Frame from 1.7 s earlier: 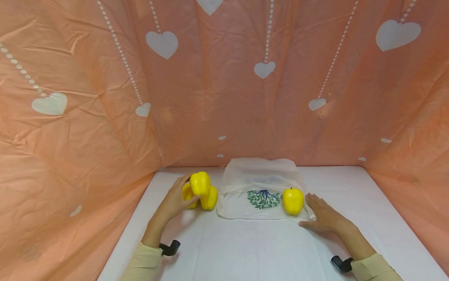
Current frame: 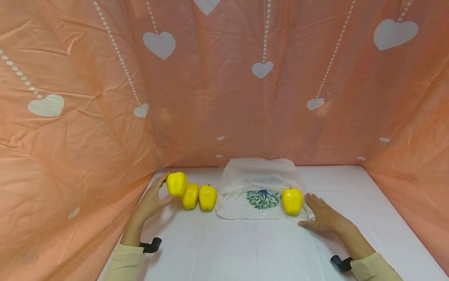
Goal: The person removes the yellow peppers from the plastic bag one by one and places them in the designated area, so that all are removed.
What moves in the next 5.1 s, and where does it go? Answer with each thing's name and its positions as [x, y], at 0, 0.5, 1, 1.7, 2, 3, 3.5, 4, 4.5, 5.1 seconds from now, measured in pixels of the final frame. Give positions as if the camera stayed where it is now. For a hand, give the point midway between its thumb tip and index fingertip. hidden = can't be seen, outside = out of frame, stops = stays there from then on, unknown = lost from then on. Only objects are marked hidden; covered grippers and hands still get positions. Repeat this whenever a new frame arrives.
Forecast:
yellow pepper: [177, 184] [172, 185] [172, 188] [172, 194] stops
left hand: [168, 186] [164, 187] [164, 190] [166, 195] [167, 195] [166, 195] [166, 193] [174, 190] [185, 189] [199, 190]

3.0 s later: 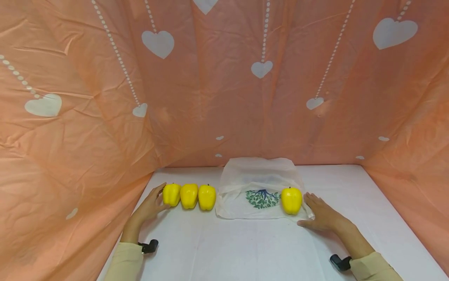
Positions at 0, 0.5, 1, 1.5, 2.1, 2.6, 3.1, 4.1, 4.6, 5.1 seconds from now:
left hand: [165, 195] [165, 193] [173, 190] [184, 188] [198, 190] [211, 192] [225, 194] [246, 200] [256, 201] [266, 203]

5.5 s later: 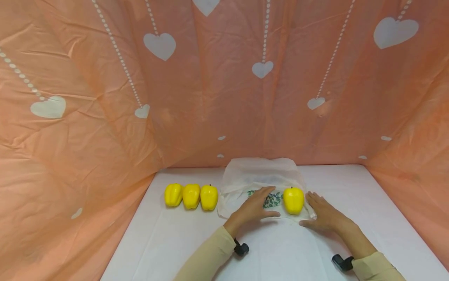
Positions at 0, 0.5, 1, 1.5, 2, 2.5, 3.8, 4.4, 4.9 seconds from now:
yellow pepper: [294, 201] [294, 201] [294, 201] [294, 201] [292, 200] [287, 199] [263, 192] [250, 189] [241, 186]
left hand: [275, 202] [282, 200] [287, 200] [287, 200] [286, 200] [280, 200] [257, 193] [243, 190] [235, 188]

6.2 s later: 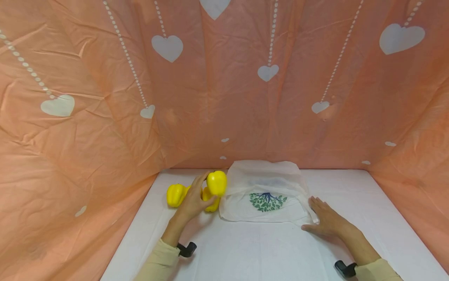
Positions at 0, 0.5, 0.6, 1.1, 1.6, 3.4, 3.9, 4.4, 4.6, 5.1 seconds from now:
yellow pepper: [217, 183] [205, 180] [202, 179] [191, 178] [180, 178] [158, 185] [158, 188] [158, 192] stops
left hand: [210, 184] [198, 182] [196, 181] [183, 180] [173, 180] [150, 185] unknown

